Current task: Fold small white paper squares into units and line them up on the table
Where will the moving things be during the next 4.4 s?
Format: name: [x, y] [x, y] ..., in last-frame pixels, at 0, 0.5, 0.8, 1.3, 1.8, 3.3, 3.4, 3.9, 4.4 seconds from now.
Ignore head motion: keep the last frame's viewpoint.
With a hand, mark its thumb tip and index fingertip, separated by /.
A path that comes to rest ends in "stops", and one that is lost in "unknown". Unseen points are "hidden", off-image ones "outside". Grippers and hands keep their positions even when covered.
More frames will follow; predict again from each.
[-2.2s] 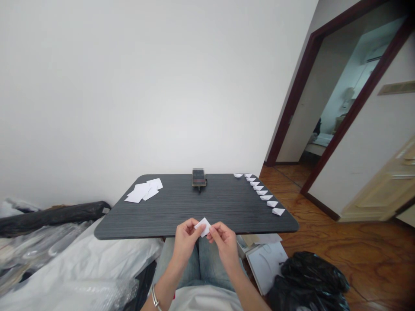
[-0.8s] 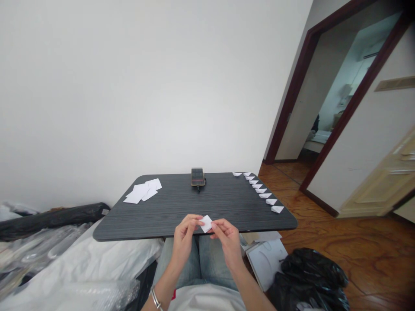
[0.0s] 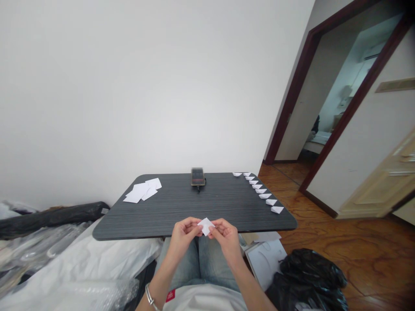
left hand: [205, 226]/[203, 224] [204, 227]/[203, 228] [206, 230]/[204, 232] [200, 221]/[201, 224] [207, 227]/[204, 232] [204, 225]/[202, 231] [204, 225]/[202, 231] stops
right hand: [209, 226]/[209, 227] [209, 228]/[210, 229] [208, 230]/[210, 232] [212, 228]/[209, 234] [212, 231]/[208, 237] [216, 224]/[211, 228] [214, 225]/[211, 229] [215, 226]/[212, 234] [213, 228]/[210, 230]

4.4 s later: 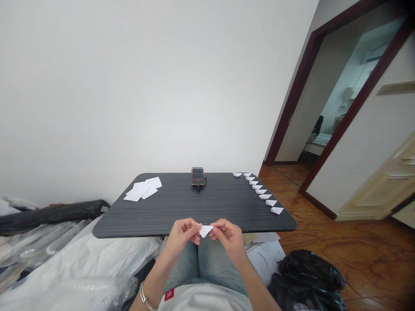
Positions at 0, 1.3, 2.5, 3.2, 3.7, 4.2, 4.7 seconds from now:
right hand: [213, 228]/[210, 229] [213, 226]/[213, 234] [210, 227]/[210, 233] [210, 228]/[210, 234] [208, 230]/[208, 233] [205, 232]/[206, 238] [210, 228]/[209, 235]

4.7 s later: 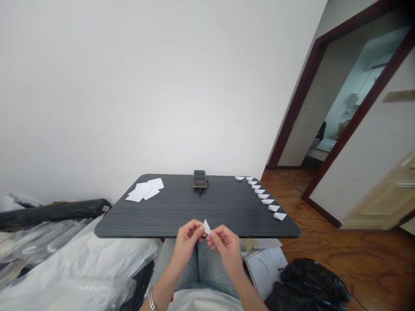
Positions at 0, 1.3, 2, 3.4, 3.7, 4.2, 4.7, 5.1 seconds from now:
left hand: [207, 227]/[207, 233] [209, 233]/[210, 225] [206, 229]/[209, 228] [207, 227]/[205, 232] [205, 228]/[205, 231] [203, 226]/[207, 225] [207, 225]/[202, 238] [208, 226]/[204, 237]

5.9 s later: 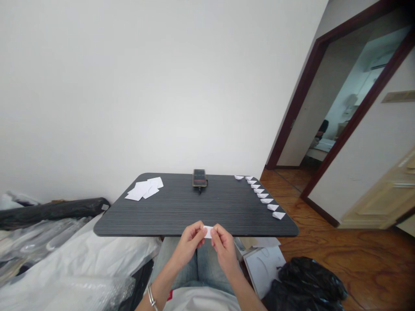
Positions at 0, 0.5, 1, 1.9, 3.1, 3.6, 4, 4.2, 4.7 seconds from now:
left hand: [208, 228]/[203, 238] [207, 228]/[205, 231] [207, 230]/[208, 233] [207, 231]/[210, 234] [211, 235]/[202, 231] [208, 228]/[200, 225] [208, 227]/[201, 224] [208, 226]/[202, 222] [210, 229]/[204, 225]
right hand: [211, 229]/[214, 244] [210, 229]/[210, 237] [211, 230]/[207, 234] [212, 231]/[206, 234] [219, 226]/[215, 228] [220, 226]/[215, 228] [213, 226]/[214, 226] stops

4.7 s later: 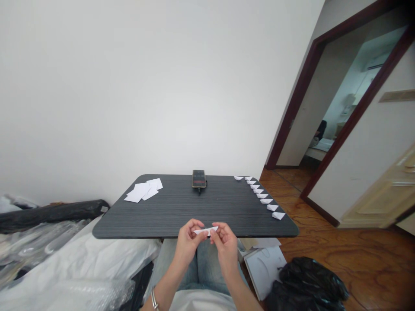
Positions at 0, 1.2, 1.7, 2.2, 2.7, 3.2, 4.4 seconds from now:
left hand: [209, 231]/[203, 227] [201, 226]/[201, 225] [206, 229]/[207, 227] [205, 228]/[207, 228] [197, 227]/[198, 233] [205, 231]/[202, 237] [206, 230]/[206, 243]
right hand: [211, 229]/[213, 227] [216, 224]/[214, 221] [212, 226]/[211, 218] [209, 229]/[209, 222] [208, 228]/[206, 235] [210, 231]/[211, 238] [209, 233]/[207, 239]

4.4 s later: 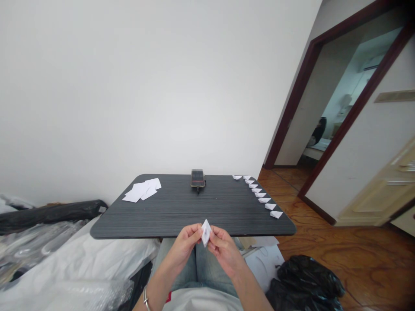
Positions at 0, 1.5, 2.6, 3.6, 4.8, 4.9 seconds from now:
folded white paper boat: [206, 232] [207, 236] [206, 229] [210, 226] [220, 213] [226, 208]
left hand: [205, 229]/[205, 242] [203, 241]/[203, 246] [196, 236]/[202, 236] [206, 223]/[207, 224] [202, 213]/[204, 218] [199, 212]/[200, 216]
right hand: [208, 232]/[205, 238] [213, 239]/[213, 247] [216, 232]/[215, 236] [216, 228]/[217, 238] [229, 215]/[224, 219] [235, 209]/[231, 212]

